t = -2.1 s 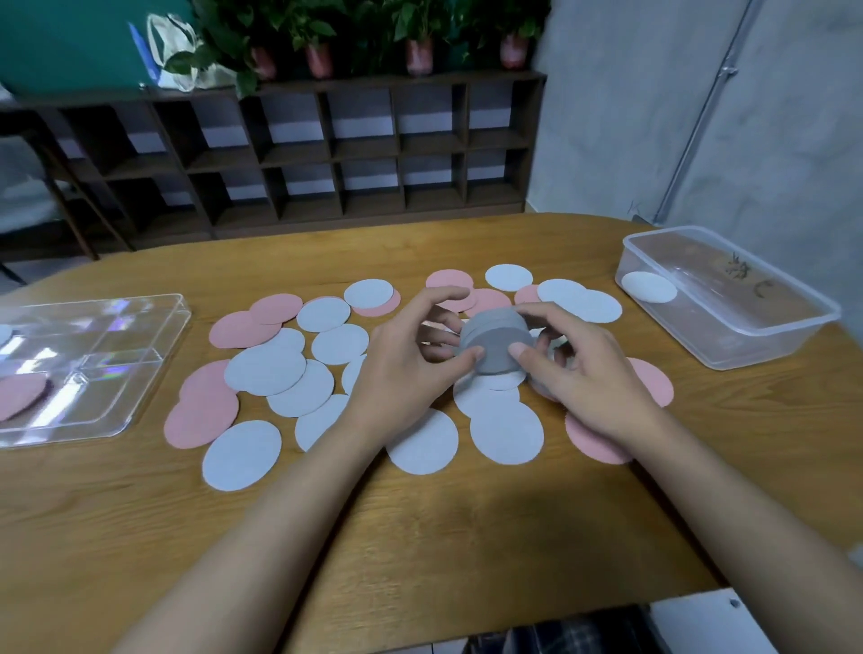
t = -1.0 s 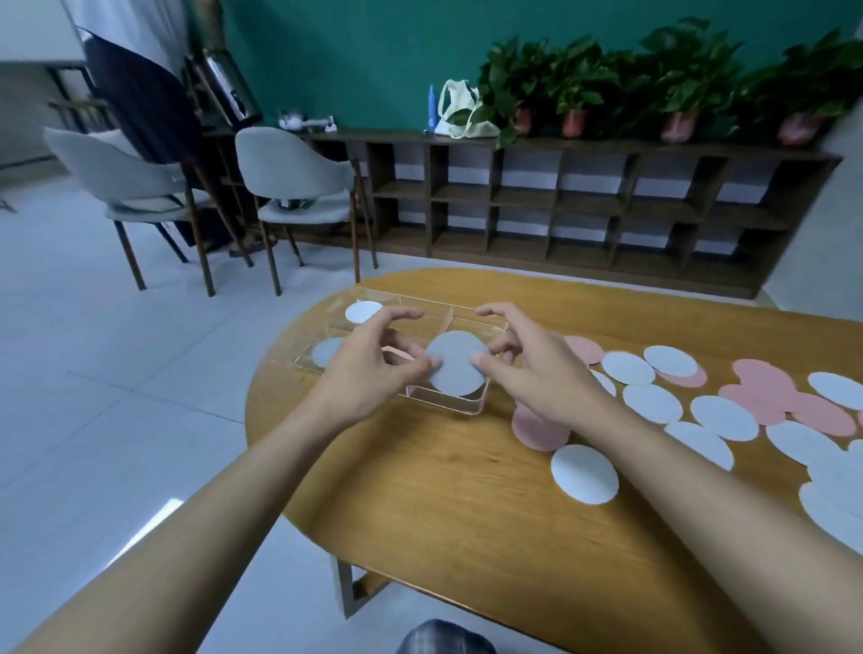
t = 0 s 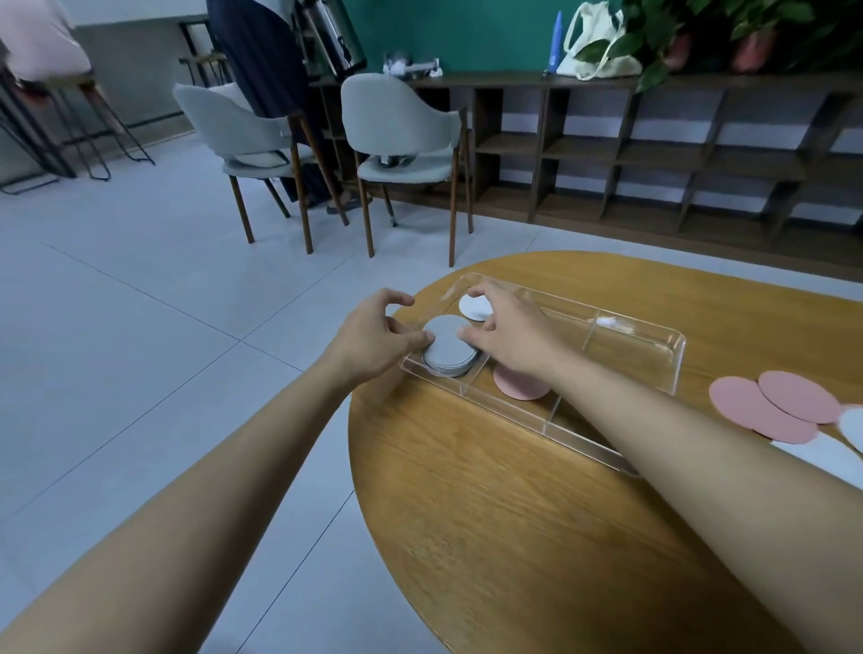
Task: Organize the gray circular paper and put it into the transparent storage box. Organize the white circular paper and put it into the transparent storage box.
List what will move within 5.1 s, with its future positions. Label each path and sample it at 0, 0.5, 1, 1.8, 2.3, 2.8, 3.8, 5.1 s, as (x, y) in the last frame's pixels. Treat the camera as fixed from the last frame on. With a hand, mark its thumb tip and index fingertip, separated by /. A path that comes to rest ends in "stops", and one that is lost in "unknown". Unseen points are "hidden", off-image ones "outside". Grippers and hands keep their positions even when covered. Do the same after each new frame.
left hand: (434, 330)/(414, 299) (446, 334)/(441, 301) (679, 431)/(676, 363) (753, 525)/(765, 479) (842, 504)/(809, 475) (850, 486)/(853, 482) outside/(861, 463) outside
right hand: (463, 325)/(470, 294) (467, 335)/(469, 294) (712, 439)/(710, 367) outside outside outside outside outside

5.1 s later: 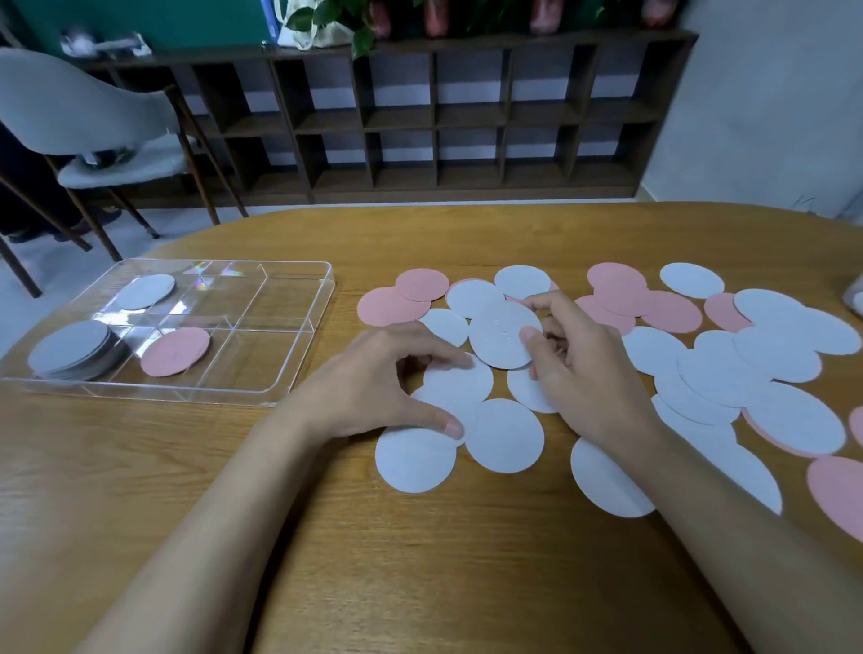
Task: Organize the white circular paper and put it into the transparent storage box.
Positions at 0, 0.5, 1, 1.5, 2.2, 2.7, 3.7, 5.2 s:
stack of white paper circles: (504, 334) (494, 347) (489, 352) (482, 353) (520, 328) (521, 330) (480, 360) (471, 361)
white paper circle: (438, 407) (439, 403) (460, 367) (481, 352) hidden hidden hidden hidden
white paper circle: (460, 379) (460, 379) (460, 379) (460, 379) (472, 380) (463, 392) (477, 372) hidden
white paper circle: (415, 456) (415, 456) (415, 456) (415, 456) (415, 456) (415, 456) (415, 456) (465, 358)
left hand: (464, 433)/(472, 366) (458, 391)/(461, 351) (460, 347)/(447, 308) (463, 339)/(452, 314) (481, 402)/(482, 328) (451, 367)/(470, 320) (458, 379)/(443, 333) (454, 347)/(437, 309)
right hand: (528, 328)/(516, 302) (521, 339)/(510, 314) (512, 340)/(487, 322) (504, 345)/(487, 307) (544, 319)/(535, 283) (544, 321)/(528, 287) (509, 346)/(489, 304) (509, 342)/(473, 305)

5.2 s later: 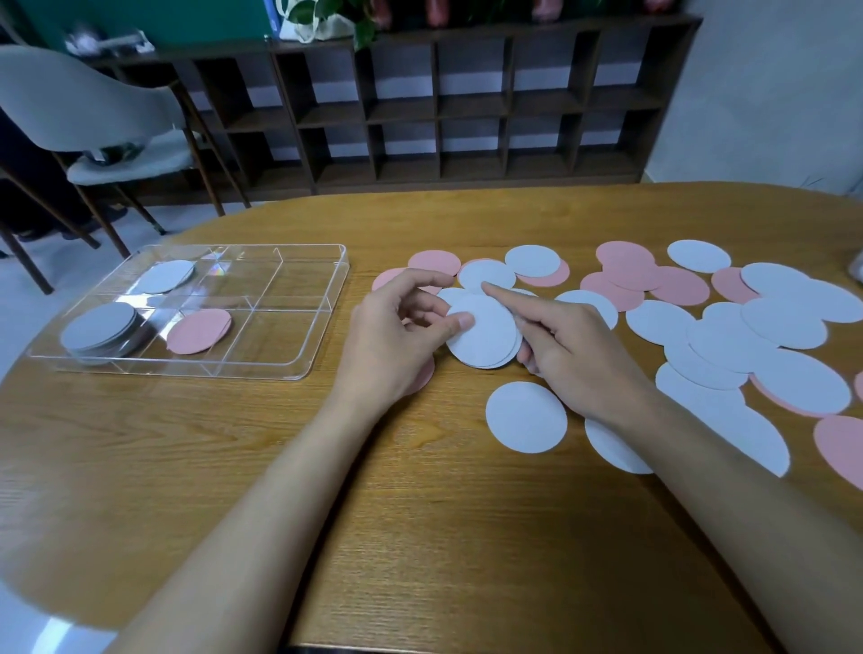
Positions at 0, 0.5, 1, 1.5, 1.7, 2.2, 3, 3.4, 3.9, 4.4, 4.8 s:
stack of white paper circles: (485, 332) (511, 326) (567, 324) (544, 329) (528, 338) (499, 351) (543, 323) (547, 320) (540, 321) (520, 334) (513, 341)
white paper circle: (480, 329) (512, 326) hidden hidden hidden hidden hidden hidden hidden hidden hidden
white paper circle: (526, 417) (526, 417) (516, 396) (495, 366) (501, 356) (495, 352) hidden hidden hidden hidden hidden
white paper circle: (459, 308) (459, 308) (459, 308) (459, 308) (459, 308) (459, 308) (456, 319) (467, 316) (493, 338) (515, 343) (511, 345)
left hand: (469, 319)/(452, 284) (503, 351)/(469, 305) (530, 409)/(509, 358) (497, 351)/(492, 314) (500, 344)/(484, 305) (494, 338)/(478, 306) (469, 339)/(449, 299) (467, 324)/(468, 301) (478, 333)/(486, 282) (495, 333)/(481, 296) (500, 338)/(478, 299)
right hand: (522, 313)/(487, 279) (532, 318)/(511, 263) (590, 318)/(573, 266) (569, 320)/(544, 273) (553, 329)/(525, 287) (527, 352)/(509, 296) (558, 320)/(547, 268) (562, 317)/(552, 265) (561, 315)/(539, 270) (551, 324)/(515, 288) (531, 341)/(523, 265)

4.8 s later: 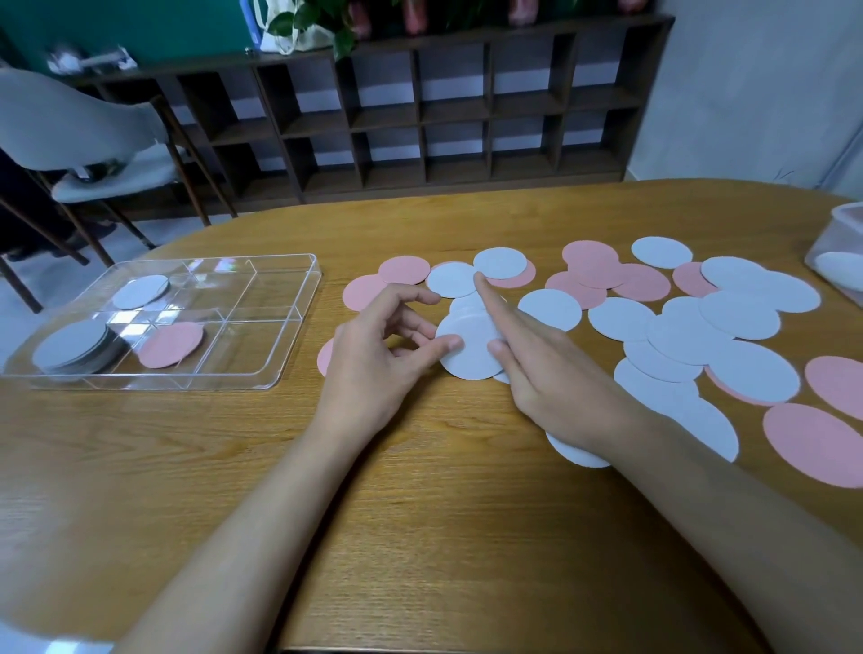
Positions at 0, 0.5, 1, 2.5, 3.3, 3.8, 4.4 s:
stack of white paper circles: (472, 342) (535, 325) (582, 305) (547, 319) (570, 312) (566, 318) (547, 324)
white paper circle: (503, 372) (503, 372) (528, 350) (543, 324) hidden hidden hidden
white paper circle: (583, 442) (583, 442) (583, 442) (583, 442) (578, 416) (551, 376) (544, 336)
left hand: (459, 341)/(437, 303) (515, 339)/(496, 284) (542, 370)/(541, 314) (521, 324)/(510, 288) (596, 446)/(597, 364) (537, 359)/(546, 320) (529, 327)/(521, 296)
right hand: (489, 342)/(478, 269) (563, 321)/(547, 255) (600, 303)/(595, 242) (562, 323)/(554, 264) (591, 309)/(580, 256) (591, 312)/(563, 271) (580, 313)/(553, 275)

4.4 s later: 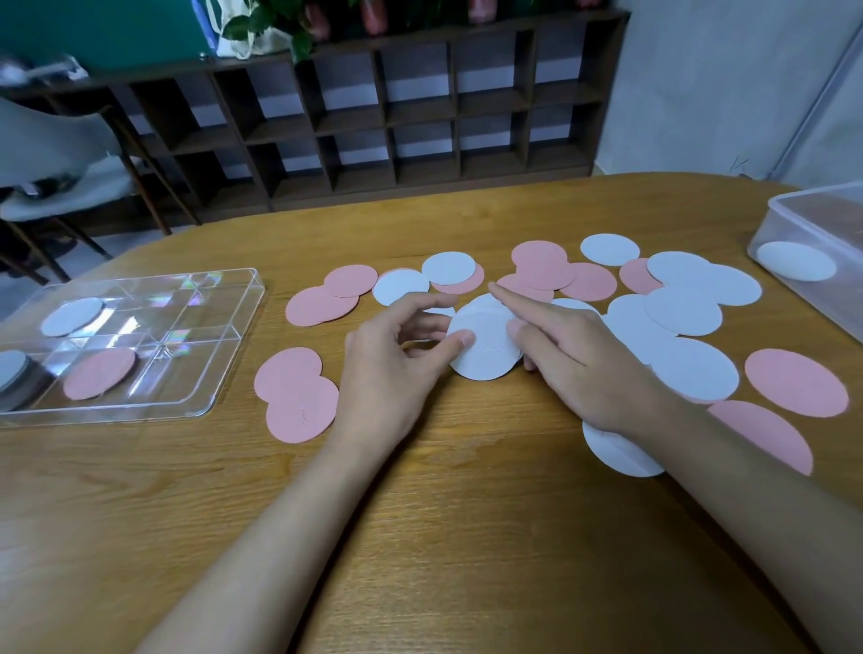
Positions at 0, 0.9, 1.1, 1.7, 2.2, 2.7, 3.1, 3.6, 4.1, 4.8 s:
stack of white paper circles: (485, 332) (513, 319) (510, 320) (511, 319) (490, 331) (487, 335) (506, 324) (507, 323) (508, 322) (485, 330)
white paper circle: (429, 323) (433, 333) (435, 331) (435, 331) (478, 339) (485, 339) hidden hidden hidden hidden
white paper circle: (401, 286) (401, 286) (401, 286) (401, 286) (401, 286) (401, 286) (403, 288) (419, 319) (438, 327) (478, 332)
left hand: (466, 336)/(457, 304) (451, 351)/(431, 307) (449, 338)/(436, 307) (417, 331)/(419, 272) (459, 338)/(440, 298) (467, 335)/(453, 303) (436, 337)/(415, 296) (425, 330)/(421, 296) (404, 301)/(417, 269) (469, 345)/(457, 298)
right hand: (516, 319)/(490, 280) (536, 314)/(518, 269) (534, 315)/(516, 272) (534, 316)/(515, 271) (522, 319)/(488, 279) (506, 332)/(491, 272) (522, 322)/(511, 269) (524, 318)/(514, 266) (524, 317)/(513, 263) (522, 320)/(486, 277)

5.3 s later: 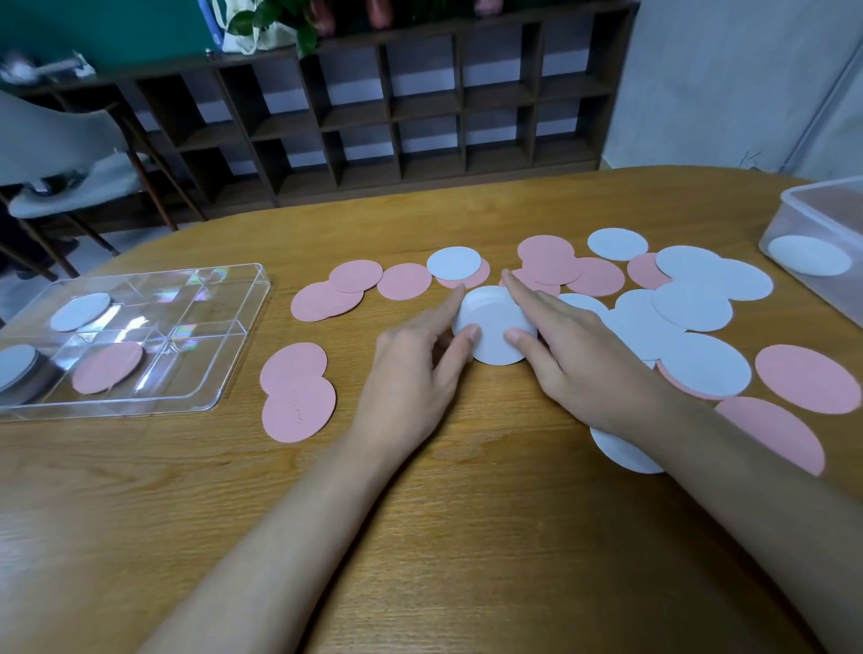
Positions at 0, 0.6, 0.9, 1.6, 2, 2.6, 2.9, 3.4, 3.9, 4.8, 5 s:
stack of white paper circles: (494, 325) (502, 325) (511, 327) (541, 305) (534, 305) (534, 305) (519, 314) (509, 310) (549, 289) (543, 290) (527, 298)
white paper circle: (454, 263) (454, 263) (454, 263) (465, 264) (470, 282) (498, 311) (505, 312) (508, 316) hidden hidden hidden
white paper circle: hidden hidden hidden (483, 312) (483, 312) hidden hidden hidden (498, 309) (493, 326) (505, 321)
left hand: (471, 325)/(467, 279) (470, 334)/(473, 286) (477, 338)/(476, 284) (470, 286)/(457, 281) (447, 295)/(466, 266) (475, 310)/(467, 267) (485, 314)/(476, 269) (487, 316)/(482, 280) (507, 335)/(492, 286) (464, 311)/(474, 257) (478, 320)/(481, 264)
right hand: (509, 328)/(501, 264) (514, 324)/(507, 259) (532, 327)/(511, 284) (560, 298)/(549, 245) (561, 298)/(546, 265) (551, 299)/(531, 263) (545, 305)/(524, 260) (517, 323)/(528, 251) (570, 285)/(566, 236) (566, 287)/(552, 249) (550, 299)/(536, 244)

